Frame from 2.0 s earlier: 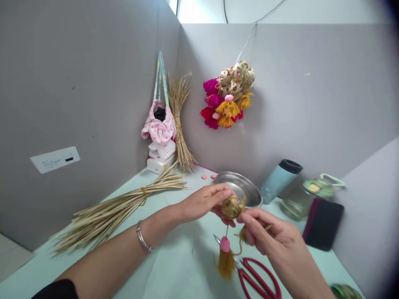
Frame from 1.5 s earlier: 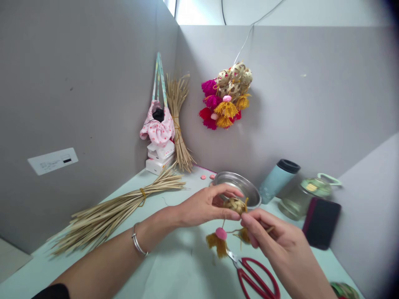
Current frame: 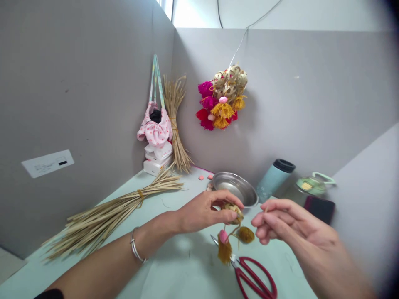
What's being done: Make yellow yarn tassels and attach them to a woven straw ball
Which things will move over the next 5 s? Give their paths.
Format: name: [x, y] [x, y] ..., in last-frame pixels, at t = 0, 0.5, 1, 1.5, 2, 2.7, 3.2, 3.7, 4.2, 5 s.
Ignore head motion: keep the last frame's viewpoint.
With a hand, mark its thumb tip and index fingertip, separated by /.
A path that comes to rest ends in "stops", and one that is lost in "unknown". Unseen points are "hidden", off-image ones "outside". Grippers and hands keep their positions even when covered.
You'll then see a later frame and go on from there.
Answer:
woven straw ball with yellow tassel and pink bead: [233, 214] [235, 218] [234, 219] [233, 221] [237, 222] [234, 227] [233, 227] [234, 229] [236, 227] [237, 226]
left hand: [240, 216]/[246, 210] [243, 224]/[249, 217] [245, 225]/[249, 218] [245, 230]/[249, 223] [244, 218]/[250, 217] [244, 230]/[249, 230] [243, 227]/[248, 229] [246, 238]/[249, 232] [246, 236]/[249, 222] [248, 237]/[251, 224]
right hand: [265, 214]/[260, 211] [250, 216]/[249, 218] [251, 215]/[250, 215] [247, 214]/[245, 219] [252, 209]/[251, 212] [244, 216]/[239, 228] [243, 218]/[242, 232] [245, 214]/[242, 220] [257, 211]/[254, 214] [250, 212]/[248, 218]

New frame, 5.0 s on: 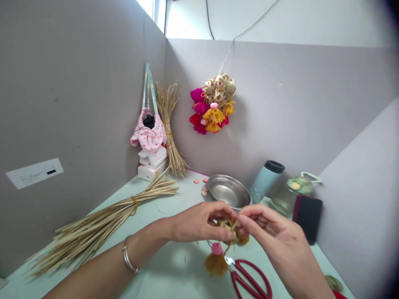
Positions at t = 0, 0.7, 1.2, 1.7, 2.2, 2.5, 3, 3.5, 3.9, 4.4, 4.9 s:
woven straw ball with yellow tassel and pink bead: [228, 229] [229, 229] [231, 230] [230, 228] [228, 227] [227, 226] [225, 224] [223, 227] [226, 227] [225, 225] [220, 226]
left hand: [238, 239]/[241, 226] [235, 239]/[238, 222] [234, 226]/[237, 221] [234, 220]/[237, 221] [231, 214]/[232, 218] [232, 218]/[233, 218] [230, 212]/[230, 215] [230, 213]/[230, 217] [233, 224]/[230, 218] [231, 226]/[235, 213] [231, 233]/[230, 220]
right hand: [240, 214]/[238, 221] [235, 215]/[237, 229] [238, 210]/[239, 224] [251, 208]/[249, 214] [241, 220]/[238, 227] [237, 212]/[236, 222] [243, 221]/[240, 226] [237, 225]/[229, 222] [234, 214]/[234, 225] [237, 207]/[240, 222] [230, 209]/[230, 223]

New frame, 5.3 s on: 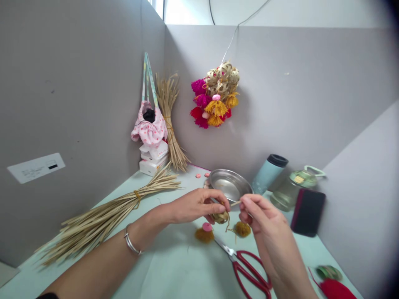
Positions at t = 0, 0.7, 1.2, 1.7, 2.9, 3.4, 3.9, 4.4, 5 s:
woven straw ball with yellow tassel and pink bead: [220, 215] [216, 209] [214, 208] [215, 215] [219, 220] [219, 249] [220, 242] [214, 229] [225, 226]
left hand: [231, 209]/[233, 211] [222, 199]/[226, 206] [222, 195]/[225, 202] [221, 193]/[224, 198] [229, 206]/[237, 209] [246, 233]/[260, 235] [234, 211]/[237, 217] [225, 192]/[225, 194] [227, 191]/[228, 194]
right hand: [243, 196]/[240, 202] [223, 217]/[223, 227] [232, 200]/[230, 207] [228, 204]/[228, 214] [232, 202]/[227, 201] [226, 224]/[227, 231] [222, 220]/[222, 228] [214, 223]/[210, 225] [229, 203]/[225, 215]

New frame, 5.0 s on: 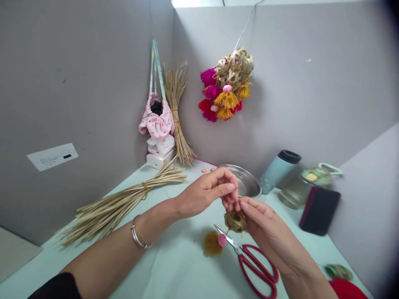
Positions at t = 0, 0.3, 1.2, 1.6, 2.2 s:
left hand: [239, 184]/[239, 189] [235, 198]/[237, 200] [231, 199]/[228, 199] [229, 206]/[225, 204] [238, 189]/[228, 188]
right hand: [239, 198]/[235, 209] [242, 197]/[240, 210] [230, 203]/[227, 215] [227, 207]/[226, 222] [237, 204]/[236, 207]

